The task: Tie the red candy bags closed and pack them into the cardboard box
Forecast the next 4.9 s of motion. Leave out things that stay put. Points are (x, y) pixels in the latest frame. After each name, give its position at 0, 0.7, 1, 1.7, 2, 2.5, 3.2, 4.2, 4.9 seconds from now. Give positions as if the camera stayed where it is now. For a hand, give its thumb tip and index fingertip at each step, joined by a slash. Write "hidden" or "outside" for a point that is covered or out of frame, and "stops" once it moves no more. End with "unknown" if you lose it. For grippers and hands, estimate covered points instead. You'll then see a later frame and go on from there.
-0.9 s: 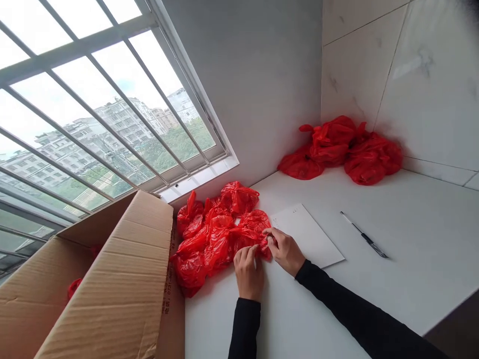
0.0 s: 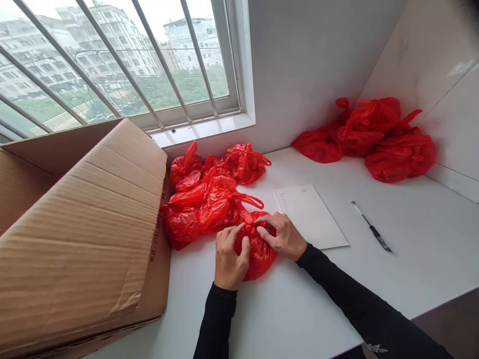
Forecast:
red plastic candy bag: (255, 249) (249, 258) (248, 258) (257, 252) (256, 254) (258, 261) (254, 254) (251, 255) (250, 268)
left hand: (243, 240)/(246, 227) (226, 232)/(225, 231) unknown
right hand: (260, 228)/(256, 226) (259, 235)/(257, 238) (263, 234)/(262, 235) (267, 221)/(266, 224) (265, 223)/(264, 226) (260, 231)/(260, 233) (267, 221)/(267, 221) (289, 208)/(279, 212) (265, 251)/(258, 250)

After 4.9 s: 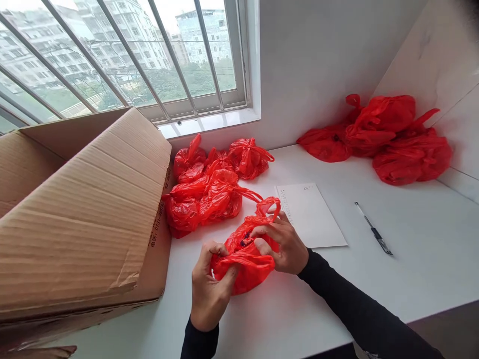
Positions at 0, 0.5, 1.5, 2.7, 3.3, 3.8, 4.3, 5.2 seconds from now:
red plastic candy bag: (245, 259) (248, 260) (245, 247) (242, 245) (242, 249) (250, 254) (256, 260) (257, 253)
left hand: (233, 259)/(227, 261) (232, 260)/(237, 260) (222, 261)/(222, 247) (222, 269)/(214, 246) (213, 265)/(211, 247) (225, 276)/(231, 259) (239, 256)/(239, 260) (227, 255)/(232, 251)
right hand: (260, 244)/(253, 242) (253, 252)/(247, 228) (258, 243)/(248, 240) (259, 243)/(259, 226) (259, 237)/(259, 237) (255, 232)/(262, 242) (254, 247)/(257, 257) (272, 225)/(265, 220)

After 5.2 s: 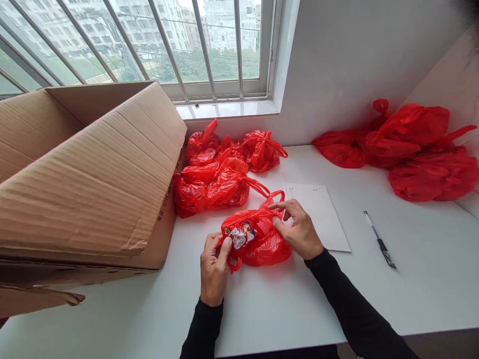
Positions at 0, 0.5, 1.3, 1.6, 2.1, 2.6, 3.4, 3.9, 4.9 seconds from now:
red plastic candy bag: (257, 240) (258, 244) (260, 250) (260, 246) (266, 231) (264, 228) (266, 226) (264, 226) (260, 238)
left hand: (229, 238)/(233, 236) (235, 240)/(240, 235) (234, 238)/(237, 249) (237, 240)/(239, 239) (248, 240)/(241, 230) (217, 226)/(214, 228) (242, 241)/(234, 224) (233, 229)/(231, 235) (225, 218)/(228, 238)
right hand: (276, 217)/(270, 210) (264, 230)/(254, 223) (257, 230)/(258, 221) (266, 221)/(264, 213) (281, 209)/(278, 202) (284, 206)/(280, 200) (287, 205)/(282, 200) (286, 206)/(282, 202) (281, 208)/(277, 204)

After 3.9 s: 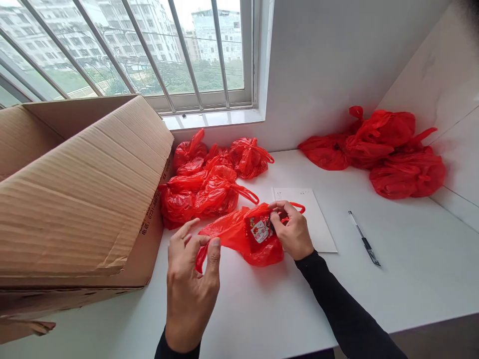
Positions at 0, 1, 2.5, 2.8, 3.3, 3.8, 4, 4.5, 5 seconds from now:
red plastic candy bag: (251, 235) (246, 249) (238, 256) (235, 257) (231, 257) (231, 255) (231, 258) stops
left hand: (218, 242)/(216, 248) (206, 232)/(211, 251) (196, 248)/(200, 244) (186, 243)/(193, 235) (180, 239)/(190, 229) (182, 239)/(189, 232) (179, 240)/(186, 233) (173, 244)/(180, 237) (165, 251)/(180, 244)
right hand: (273, 214)/(269, 210) (267, 216)/(264, 212) (233, 256)/(231, 235) (235, 257)/(238, 248) (232, 267)/(226, 247) (238, 264)/(228, 254) (233, 249)/(236, 246) (239, 243)/(235, 233) (267, 218)/(271, 206)

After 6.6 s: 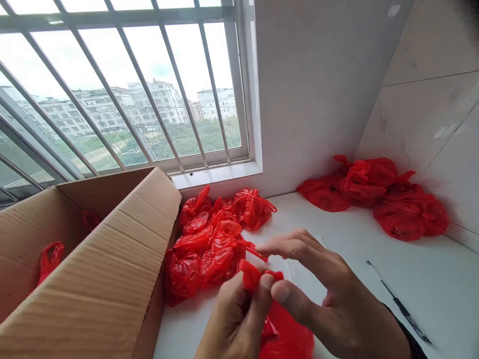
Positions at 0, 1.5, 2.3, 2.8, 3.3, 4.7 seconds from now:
red plastic candy bag: (284, 329) (271, 306) (276, 278) (258, 279) (260, 258) (264, 314)
left hand: (270, 280)/(272, 280) (248, 273)/(268, 259) (239, 278)/(259, 251) unknown
right hand: (273, 294)/(258, 260) (272, 262)/(263, 259) (286, 228)/(293, 236) (290, 214)/(297, 222) (302, 204)/(299, 210) (256, 244)/(255, 253)

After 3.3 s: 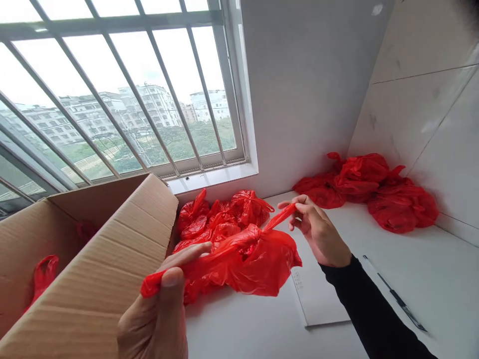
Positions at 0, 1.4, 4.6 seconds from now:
red plastic candy bag: (257, 260) (265, 314) outside
left hand: (180, 274)/(191, 256) (251, 284)/(255, 273) (223, 300)/(222, 290)
right hand: (296, 204)/(294, 209) (254, 245)/(253, 255) (78, 224)/(70, 219)

